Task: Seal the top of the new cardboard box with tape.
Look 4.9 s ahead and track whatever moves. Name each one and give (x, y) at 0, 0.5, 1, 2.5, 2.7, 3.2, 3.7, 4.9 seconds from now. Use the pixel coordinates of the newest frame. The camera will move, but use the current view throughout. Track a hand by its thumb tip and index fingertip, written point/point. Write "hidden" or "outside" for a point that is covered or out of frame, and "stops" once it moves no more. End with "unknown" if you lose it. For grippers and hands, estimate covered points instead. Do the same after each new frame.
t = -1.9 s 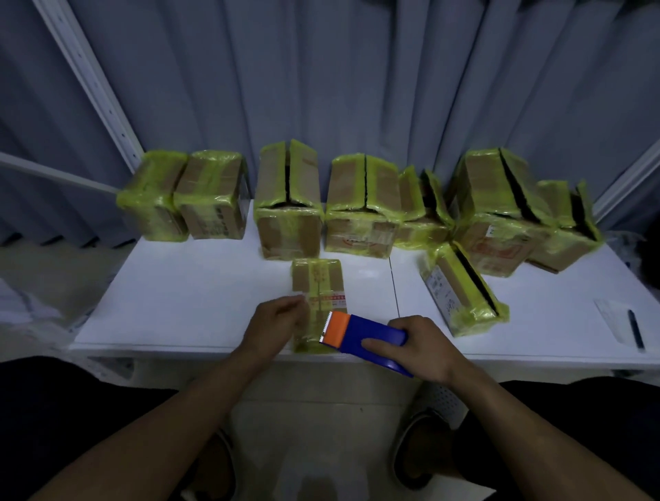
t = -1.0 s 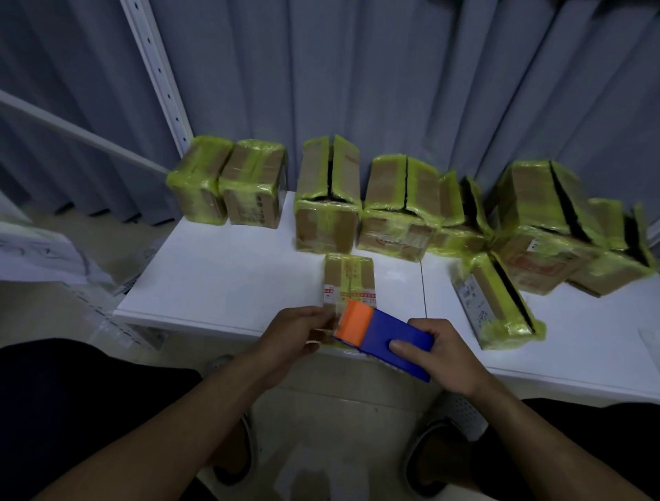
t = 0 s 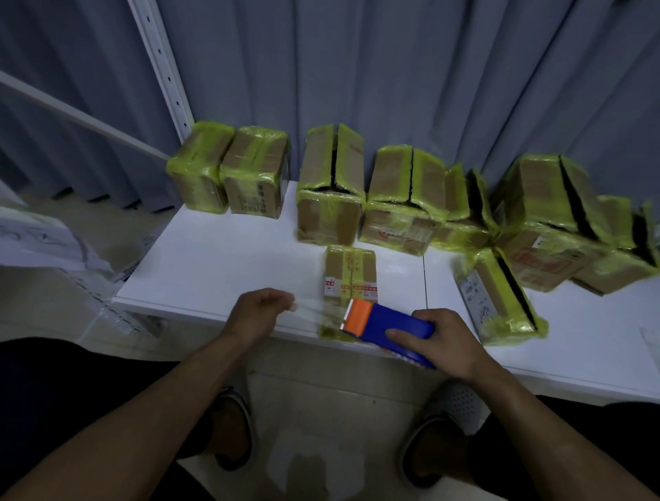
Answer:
blue and orange tape dispenser: (387, 327) (375, 330) (375, 326) (382, 334) (383, 335) (396, 338) (395, 340) (386, 341)
left hand: (288, 295)/(293, 298) (300, 321)/(299, 317) (321, 318)/(317, 315) (335, 341)/(343, 319) (328, 345)/(342, 321) (327, 344)/(342, 323) (338, 354)/(351, 331) (332, 351)/(344, 330)
right hand: (388, 332)/(403, 338) (369, 332)/(397, 334) (363, 326)/(388, 318) (376, 338)/(400, 336) (376, 340)/(399, 338) (387, 343)/(414, 340) (387, 345)/(412, 340) (378, 344)/(400, 342)

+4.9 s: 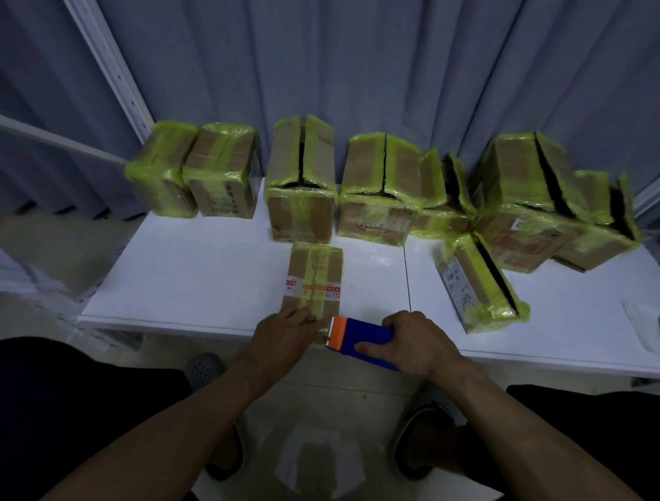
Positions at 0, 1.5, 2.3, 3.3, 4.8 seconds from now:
blue and orange tape dispenser: (364, 340) (390, 352) (364, 336) (372, 308) (404, 304)
small cardboard box with red-and-white tape band: (312, 290) (314, 292) (312, 291) (318, 293) (335, 290)
left hand: (311, 354)/(322, 331) (318, 347)/(322, 328) (300, 345)/(319, 323) (301, 337)/(318, 322) (332, 340)/(354, 310)
right hand: (354, 344)/(379, 339) (382, 357)/(408, 355) (352, 338)/(382, 332) (362, 304)/(382, 298) (401, 290)/(406, 317)

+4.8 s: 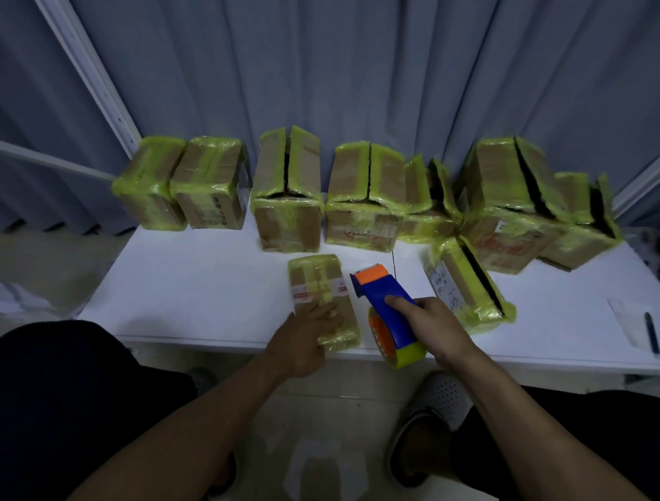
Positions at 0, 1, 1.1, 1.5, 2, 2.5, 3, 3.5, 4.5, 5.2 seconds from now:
blue and orange tape dispenser: (389, 310) (347, 323) (347, 325) (344, 325) (337, 328) (343, 328) (326, 324) (326, 324) (329, 327) (357, 328)
small cardboard box with red-and-white tape band: (323, 299) (310, 282) (310, 282) (310, 282) (310, 282) (310, 282) (310, 282) (310, 282) (311, 284) (325, 286)
left hand: (321, 348)/(342, 317) (292, 299)/(298, 297) (293, 301)/(298, 298) (293, 287)/(301, 301) (290, 304)/(295, 303) (272, 307)/(277, 306) (268, 321)/(272, 316) (282, 323)/(288, 321) (299, 334)/(301, 318) (306, 341)/(307, 317)
right hand: (385, 296)/(391, 323) (339, 327)/(350, 329) (341, 332)/(349, 330) (338, 334)/(348, 332) (334, 337)/(344, 335) (335, 332)/(363, 331) (310, 333)/(343, 315) (311, 331)/(344, 309) (313, 334)/(344, 311) (343, 337)/(378, 319)

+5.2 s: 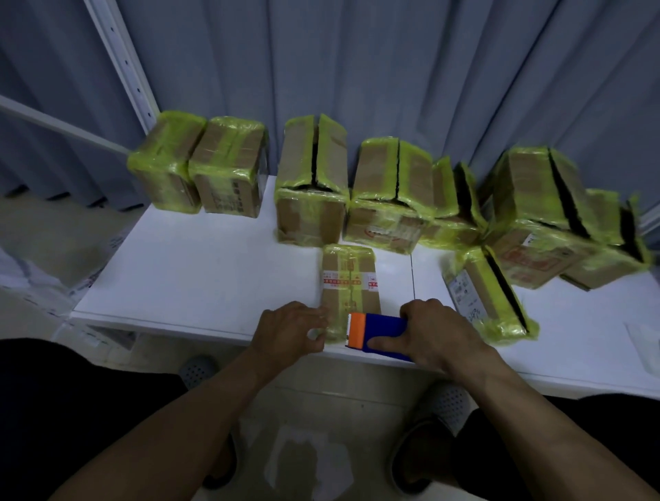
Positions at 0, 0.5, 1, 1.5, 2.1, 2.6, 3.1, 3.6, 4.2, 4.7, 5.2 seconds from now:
blue and orange tape dispenser: (382, 335) (383, 337) (391, 347) (384, 346) (385, 348) (403, 350) (388, 347) (411, 358) (395, 354) (383, 353) (391, 346)
small cardboard box with red-and-white tape band: (350, 287) (350, 289) (351, 291) (339, 293) (339, 293) (336, 293) (326, 289) (324, 288) (325, 289) (331, 295) (336, 296)
left hand: (324, 342)/(326, 317) (337, 347)/(341, 323) (318, 359)/(334, 326) (310, 360)/(330, 323) (336, 335)/(346, 319) (310, 364)/(333, 335) (322, 363)/(345, 334) (314, 350)/(342, 329) (324, 343)/(342, 326) (323, 347)/(340, 328) (329, 336)/(342, 318)
right hand: (368, 343)/(403, 326) (369, 346)/(402, 329) (377, 355)/(411, 342) (369, 355)/(404, 338) (369, 358)/(404, 341) (386, 360)/(423, 346) (374, 356)/(409, 344) (398, 365)/(430, 356) (380, 360)/(413, 350) (370, 359)/(405, 344) (381, 347)/(408, 327)

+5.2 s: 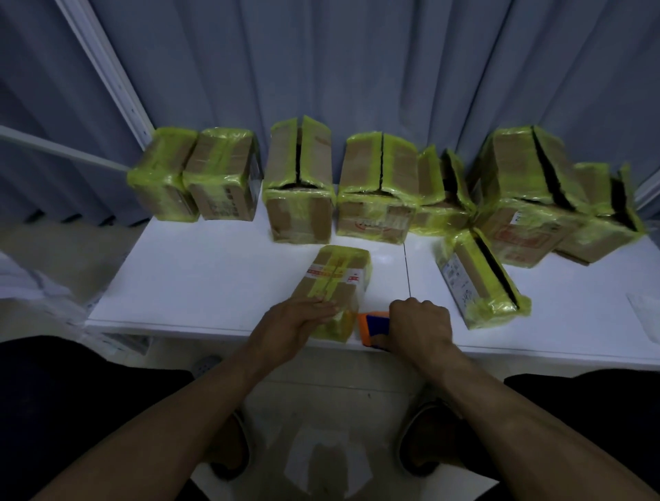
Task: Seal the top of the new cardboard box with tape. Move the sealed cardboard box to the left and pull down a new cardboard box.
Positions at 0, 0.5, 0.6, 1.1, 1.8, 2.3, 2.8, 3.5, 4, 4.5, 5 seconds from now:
blue and orange tape dispenser: (382, 330) (384, 324) (380, 325) (302, 301) (242, 265) (283, 243) (470, 178) (518, 200) (413, 226) (385, 260) (373, 261)
small cardboard box with red-and-white tape band: (332, 289) (318, 279) (319, 281) (248, 287) (164, 245) (152, 244) stops
narrow yellow-taped box with white label: (482, 279) (482, 279) (482, 279) (482, 279) (482, 279) (482, 279) (482, 279) (465, 294) (387, 297) (359, 305) (359, 306)
left hand: (321, 324)/(332, 306) (332, 327)/(305, 282) (327, 323)/(302, 282) (251, 331)/(236, 298) (159, 269)/(141, 255) (224, 262)/(227, 254) (417, 240)/(415, 222) (443, 262)/(446, 242) (355, 283)/(350, 270) (323, 301)/(313, 258) (330, 319)/(331, 282)
right hand: (372, 331)/(397, 311) (367, 327)/(408, 325) (362, 328)/(405, 329) (282, 301)/(322, 307) (225, 275)/(250, 278) (269, 253)/(295, 259) (447, 194)/(468, 207) (498, 209)/(518, 223) (397, 239)/(412, 249) (375, 273)/(392, 272) (363, 268)/(376, 269)

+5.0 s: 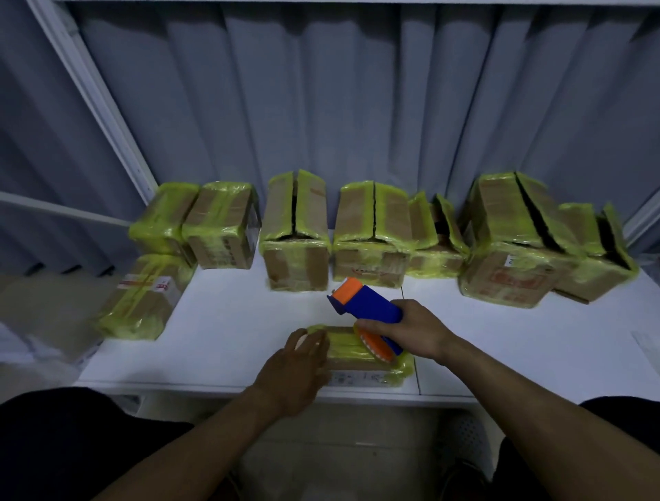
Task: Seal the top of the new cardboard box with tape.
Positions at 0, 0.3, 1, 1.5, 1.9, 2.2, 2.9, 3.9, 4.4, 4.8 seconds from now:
blue and orange tape dispenser: (369, 312) (368, 313) (372, 295) (384, 283) (365, 299) (361, 304) (351, 309) (338, 308) (343, 324) (342, 329)
narrow yellow-taped box with white label: (358, 357) (357, 356) (332, 356) (350, 349) stops
left hand: (328, 373)/(328, 333) (326, 373)/(316, 347) (324, 320)/(322, 310) (330, 354)/(326, 327) (306, 271)/(321, 283) (303, 282)/(312, 291) (299, 295)/(301, 296) (256, 308)/(253, 311) (280, 342)/(280, 347) (299, 351)/(294, 364)
right hand: (359, 320)/(373, 319) (359, 320)/(372, 325) (362, 312)/(375, 306) (376, 294)/(382, 292) (362, 318)/(368, 308) (355, 325)/(362, 313) (344, 334)/(358, 318) (325, 311)/(354, 310) (334, 334)/(364, 324) (332, 338)/(361, 325)

